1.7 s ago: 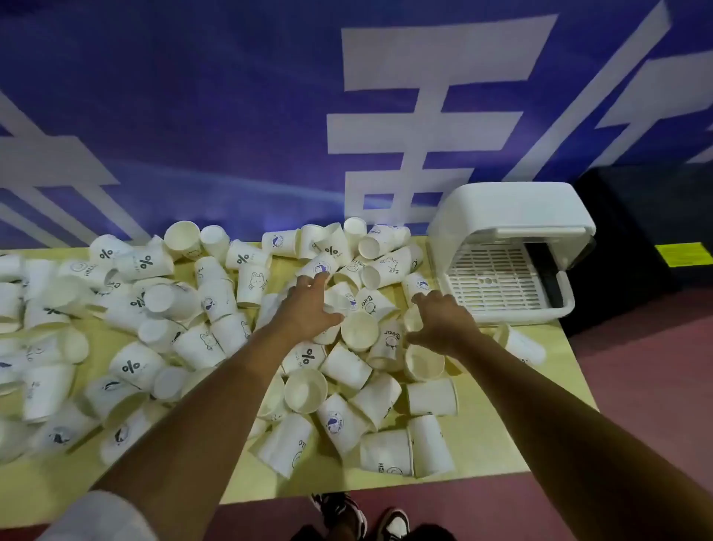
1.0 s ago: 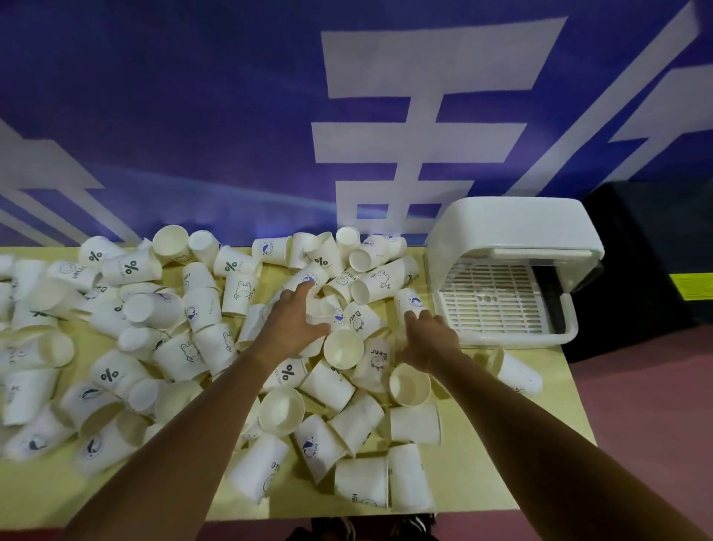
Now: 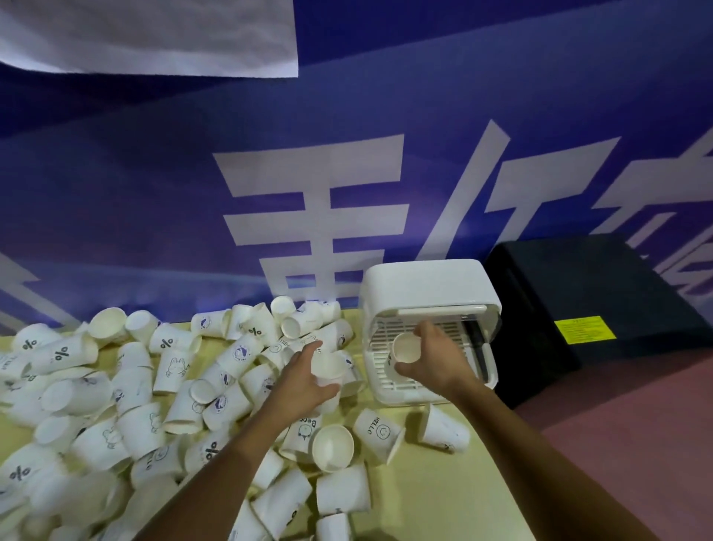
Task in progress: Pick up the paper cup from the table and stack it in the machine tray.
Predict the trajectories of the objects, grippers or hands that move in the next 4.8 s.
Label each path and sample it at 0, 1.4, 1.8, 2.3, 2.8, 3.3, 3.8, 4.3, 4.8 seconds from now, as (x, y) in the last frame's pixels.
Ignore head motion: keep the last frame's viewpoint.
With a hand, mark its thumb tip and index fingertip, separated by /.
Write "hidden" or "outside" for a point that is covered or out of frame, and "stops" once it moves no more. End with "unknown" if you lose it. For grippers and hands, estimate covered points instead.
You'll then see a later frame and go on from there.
white paper cup: (407, 348) (388, 364) (380, 368) (380, 368) (380, 368) hidden hidden hidden hidden
white paper cup: (328, 366) (326, 369) (340, 370) (360, 364) (403, 354) (395, 362) (390, 373) stops
white HELLO smiley paper cup: (379, 434) (379, 434) (379, 434) (379, 434) (379, 434) (379, 434) (379, 434) (369, 443) (381, 418)
white paper cup: (332, 447) (332, 447) (332, 447) (332, 447) (332, 447) (332, 447) (332, 447) (335, 444) (339, 430)
left hand: (340, 387)/(320, 342) (337, 386)/(316, 345) (349, 375)/(331, 340) (360, 386)/(340, 343) (338, 423)/(331, 394) (334, 423)/(329, 401) (323, 466)/(331, 412) (329, 473)/(333, 415) (344, 455)/(332, 404)
right hand: (393, 364)/(414, 334) (385, 375)/(398, 342) (360, 385)/(366, 351) (358, 392)/(369, 351) (389, 373)/(418, 342) (384, 381)/(418, 345) (368, 438)/(381, 407) (370, 468)/(392, 432) (376, 440)/(400, 415)

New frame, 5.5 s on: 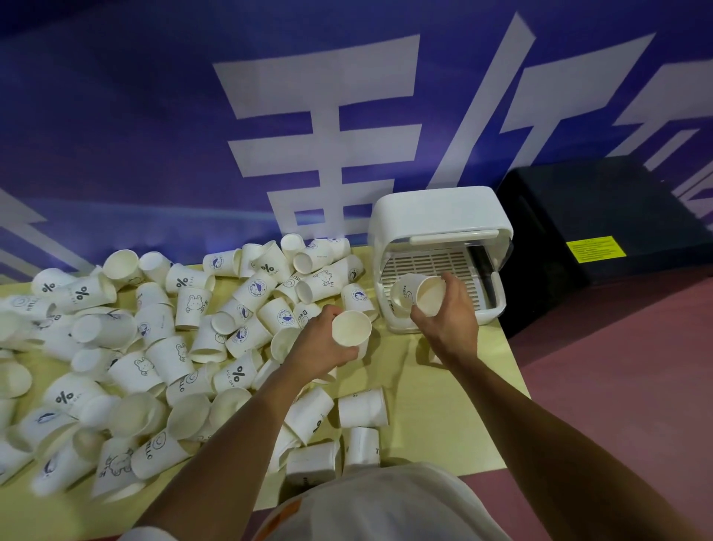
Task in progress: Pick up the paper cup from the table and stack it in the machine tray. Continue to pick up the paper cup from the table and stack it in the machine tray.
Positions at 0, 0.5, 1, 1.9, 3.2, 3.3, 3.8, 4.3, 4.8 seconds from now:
white HELLO smiley paper cup: (421, 293) (411, 291) (403, 294) (401, 295) hidden hidden hidden hidden hidden
white paper cup: (351, 331) (352, 327) (357, 319) (416, 282) (399, 295) stops
left hand: (359, 350)/(341, 313) (361, 345)/(342, 309) (366, 334)/(347, 302) (373, 314)/(354, 295) (335, 324)/(324, 306) (318, 328)/(307, 311) (236, 392)/(230, 377) (303, 434)/(297, 416) (330, 494)/(328, 442)
right hand: (414, 307)/(443, 276) (398, 303)/(422, 271) (397, 305)/(410, 277) (400, 299)/(427, 277) (376, 314)/(383, 281) (353, 321)/(359, 286) (273, 388)/(269, 354) (321, 414)/(313, 382) (364, 437)/(364, 402)

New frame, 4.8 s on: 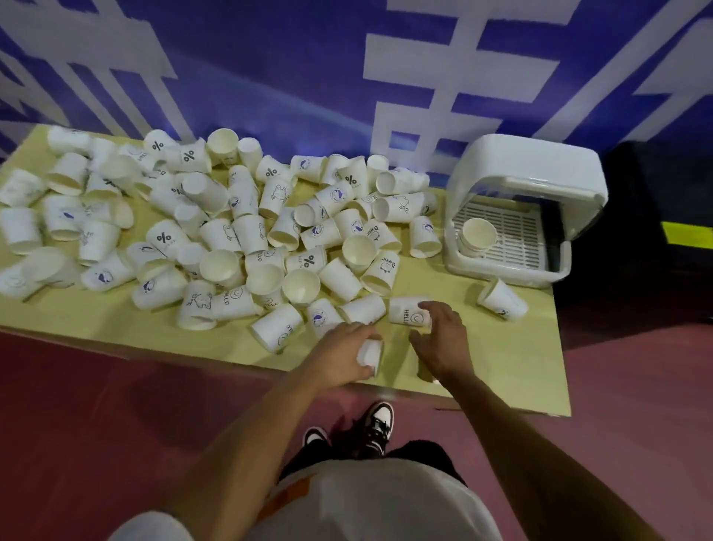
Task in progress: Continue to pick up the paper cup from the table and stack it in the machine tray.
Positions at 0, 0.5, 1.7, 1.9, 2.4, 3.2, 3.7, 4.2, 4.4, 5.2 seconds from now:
white HELLO smiley paper cup: (428, 366) (458, 351) (508, 280) (518, 244) (510, 222) (497, 219) (507, 208) (507, 208) (507, 208) hidden
white HELLO smiley paper cup: (367, 354) (369, 355) (432, 286) (430, 262) (430, 241) (432, 229) (452, 223) (498, 215) (491, 222) (480, 234)
white printed paper cup: (502, 300) (502, 300) (502, 300) (502, 300) (502, 300) (502, 300) (502, 300) (502, 300) (502, 300) (508, 283)
left hand: (373, 372)/(379, 334) (365, 376)/(383, 332) (447, 299)/(429, 258) (444, 272)/(426, 234) (441, 250)/(423, 214) (443, 235)/(427, 208) (462, 229)/(446, 207) (435, 242)/(430, 229) (433, 241)/(427, 229) (438, 274)/(432, 261)
right hand: (414, 337)/(420, 310) (434, 368)/(470, 345) (479, 303)/(518, 288) (492, 269)/(535, 259) (488, 242)/(528, 226) (472, 241)/(504, 221) (448, 240)/(464, 219) (485, 228)/(515, 210) (479, 231)/(506, 219) (501, 282)/(520, 275)

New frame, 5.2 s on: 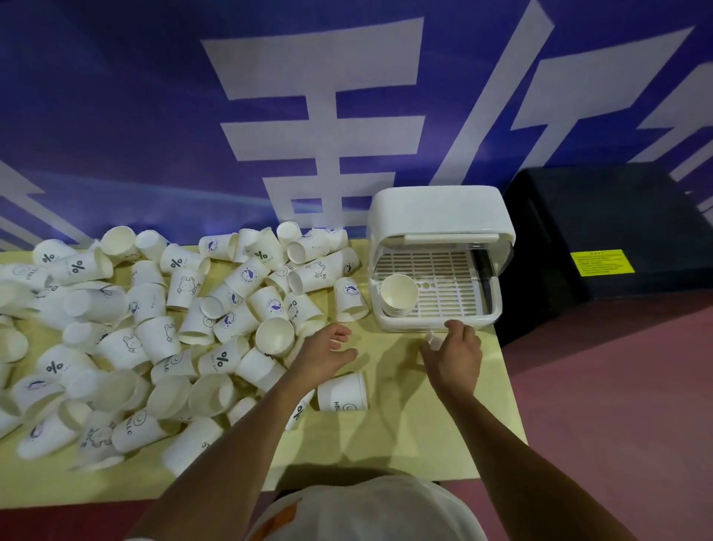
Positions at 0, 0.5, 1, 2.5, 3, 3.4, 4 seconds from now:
white printed paper cup: (438, 340) (428, 354) (407, 353) (405, 280) (403, 289) stops
white HELLO smiley paper cup: (343, 393) (343, 393) (349, 390) (356, 320) (361, 300) (374, 299) (411, 272)
left hand: (358, 350)/(351, 334) (358, 375)/(350, 355) (357, 406)/(350, 360) (365, 323)/(350, 295) (368, 301)/(351, 278) (374, 316)/(363, 285) (359, 313)/(354, 295)
right hand: (428, 343)/(447, 329) (417, 361)/(430, 349) (392, 367)/(409, 348) (392, 304)/(423, 278) (389, 294)/(397, 292) (373, 303)/(386, 284) (404, 289)/(427, 265)

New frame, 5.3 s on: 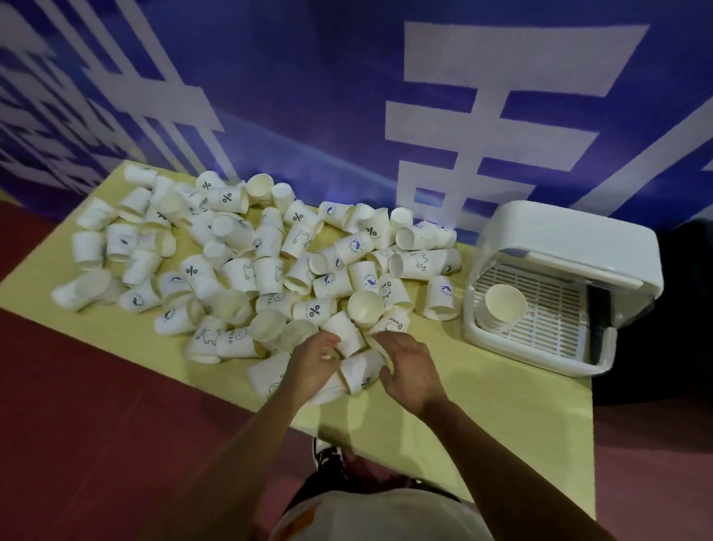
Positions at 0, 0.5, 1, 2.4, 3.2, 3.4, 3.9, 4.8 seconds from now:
white percent-sign paper cup: (361, 370) (353, 378) (373, 372) (523, 284) (531, 288) (531, 288) (531, 288) hidden
white paper cup with blue logo: (328, 388) (329, 381) (339, 379) (425, 310) (447, 289) (457, 288) (535, 283) (506, 301)
left hand: (336, 362)/(339, 345) (314, 388)/(339, 360) (319, 390)/(350, 345) (426, 324)/(417, 299) (452, 294)/(442, 282) (463, 298)/(451, 278) (448, 311)/(444, 286) (438, 309)/(432, 284)
right hand: (385, 372)/(376, 335) (364, 393)/(349, 361) (377, 391)/(380, 359) (501, 299)/(535, 294) (468, 289)/(474, 291) (456, 290)/(472, 277) (519, 284)/(556, 272) (497, 304)/(533, 293)

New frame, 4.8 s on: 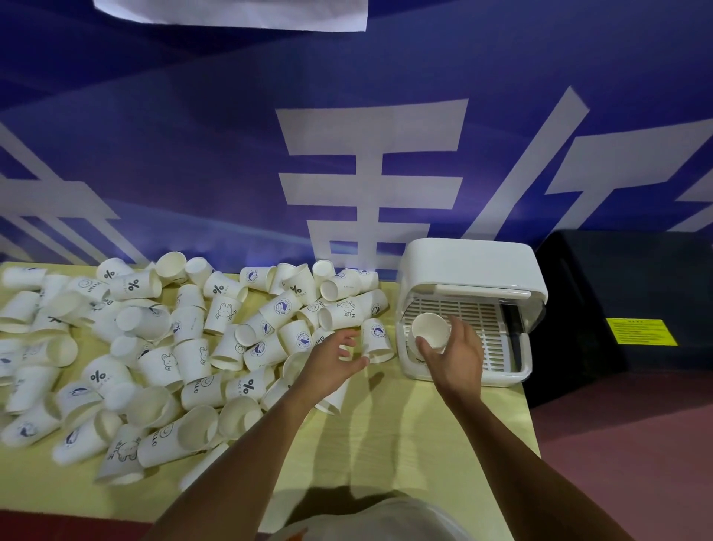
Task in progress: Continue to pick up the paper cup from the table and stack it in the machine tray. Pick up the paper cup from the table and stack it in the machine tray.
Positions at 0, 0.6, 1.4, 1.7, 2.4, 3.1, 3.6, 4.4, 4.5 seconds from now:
white HELLO smiley paper cup: outside outside outside outside outside (25, 398) (198, 333) (349, 324) (353, 323)
white paper cup: outside outside outside outside outside (85, 373) (269, 344) (436, 321) (434, 322)
left hand: (368, 357)/(359, 332) (261, 398)/(250, 384) outside outside outside (35, 406)/outside (207, 346)/(194, 310) (363, 342)/(342, 302) (366, 341)/(346, 303)
right hand: (420, 339)/(449, 320) (288, 385)/(294, 357) (25, 424)/(35, 388) outside outside (53, 394)/(94, 344) (243, 356)/(281, 318) (420, 333)/(456, 307) (418, 332)/(452, 307)

